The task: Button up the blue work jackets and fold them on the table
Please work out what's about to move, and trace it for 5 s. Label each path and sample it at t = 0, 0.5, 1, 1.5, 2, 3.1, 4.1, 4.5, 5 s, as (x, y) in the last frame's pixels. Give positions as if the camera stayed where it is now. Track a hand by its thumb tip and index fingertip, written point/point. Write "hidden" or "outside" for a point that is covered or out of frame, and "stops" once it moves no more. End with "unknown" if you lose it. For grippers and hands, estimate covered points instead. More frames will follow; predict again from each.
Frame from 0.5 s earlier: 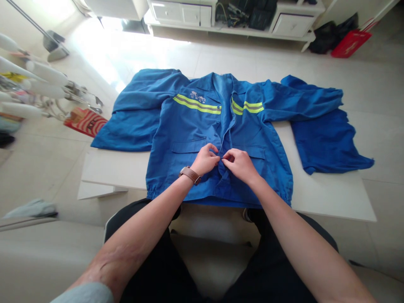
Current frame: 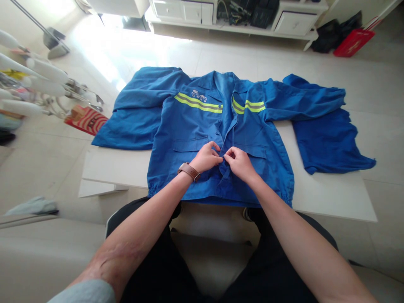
blue work jacket with yellow reflective stripes: (224, 132) (224, 132) (225, 132) (223, 143) (221, 153) (223, 149) stops
left hand: (220, 161)/(220, 152) (220, 157)/(223, 150) (225, 184)/(212, 186) (209, 206)/(210, 208) (205, 225)/(207, 222) (215, 171)/(217, 171) (217, 167)/(217, 168) (220, 167)/(215, 165) (218, 166)/(210, 161)
right hand: (225, 156)/(226, 158) (226, 156)/(226, 156) (227, 173)/(224, 173) (229, 192)/(225, 193) (228, 202)/(224, 205) (222, 167)/(221, 168) (218, 169)/(219, 162) stops

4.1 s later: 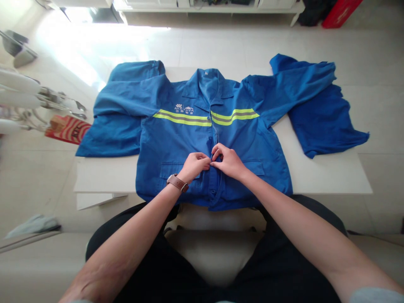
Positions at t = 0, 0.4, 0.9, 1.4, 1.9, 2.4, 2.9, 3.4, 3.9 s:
left hand: (212, 162)/(211, 163) (215, 161)/(209, 160) (212, 160)/(204, 156) (213, 160)/(212, 166) (213, 161)/(212, 165) (210, 160)/(211, 163) (211, 160)/(211, 162) (213, 162)/(211, 164) (212, 165)/(211, 166)
right hand: (213, 163)/(212, 156) (214, 164)/(211, 158) (214, 162)/(212, 158) (215, 161)/(212, 158) (216, 162)/(211, 160) (218, 160)/(216, 161) (218, 161)/(216, 164) (218, 161)/(215, 161) (216, 158)/(213, 160)

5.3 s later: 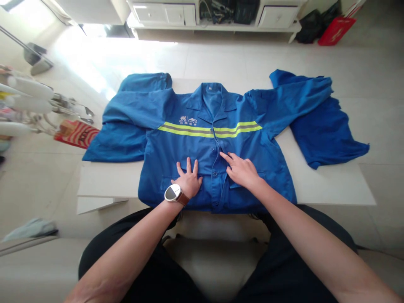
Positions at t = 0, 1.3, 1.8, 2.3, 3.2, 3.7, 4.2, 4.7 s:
blue work jacket with yellow reflective stripes: (215, 150) (215, 153) (216, 151) (213, 152) (216, 154) (216, 155) (217, 155) (219, 161)
right hand: (229, 166)/(221, 153) (296, 117)/(297, 115) (326, 107)/(343, 93) (228, 162)/(232, 156) (231, 169)/(226, 166) (228, 162)/(225, 162) (226, 163)/(224, 162) (229, 168)/(224, 168)

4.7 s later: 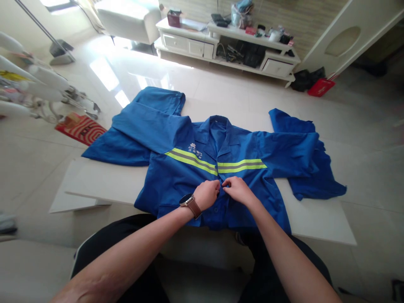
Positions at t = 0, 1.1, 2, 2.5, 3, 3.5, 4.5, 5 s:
left hand: (216, 190)/(219, 191) (224, 180)/(221, 182) (222, 178)/(217, 176) (220, 179)/(216, 175) (220, 178)/(216, 174) (219, 179)/(215, 173) (222, 179)/(215, 171) (223, 181)/(217, 172)
right hand: (225, 188)/(221, 186) (226, 181)/(224, 177) (222, 181)/(222, 180) (222, 181)/(221, 180) (222, 180)/(222, 180) (223, 178)/(221, 178) stops

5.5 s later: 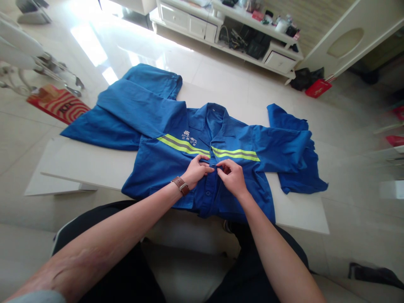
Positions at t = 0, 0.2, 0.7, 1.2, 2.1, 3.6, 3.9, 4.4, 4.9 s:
left hand: (215, 170)/(209, 160) (217, 171)/(210, 160) (216, 170)/(211, 159) (217, 169)/(212, 159) (211, 170)/(208, 170) (209, 157)/(209, 156) (211, 152)/(214, 151) stops
right hand: (219, 169)/(216, 168) (219, 169)/(216, 168) (219, 169)/(216, 167) (219, 168)/(213, 164) (221, 173)/(215, 170) (223, 154)/(218, 153) (226, 157)/(220, 154) (223, 155)/(216, 149) (223, 159)/(215, 152)

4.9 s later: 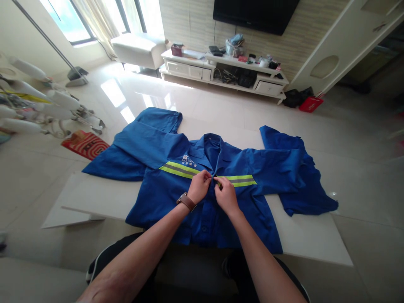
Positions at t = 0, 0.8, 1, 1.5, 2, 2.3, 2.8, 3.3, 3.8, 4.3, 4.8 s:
left hand: (209, 179)/(211, 179) (211, 173)/(211, 175) (210, 174)/(211, 173) (212, 173)/(212, 172) (210, 172)/(212, 172) (211, 171)/(213, 171) (211, 172)/(214, 171) (211, 172)/(214, 170) (211, 173)/(214, 171) (210, 174)/(214, 172) (212, 174)/(210, 182)
right hand: (217, 184)/(210, 178) (215, 176)/(212, 175) stops

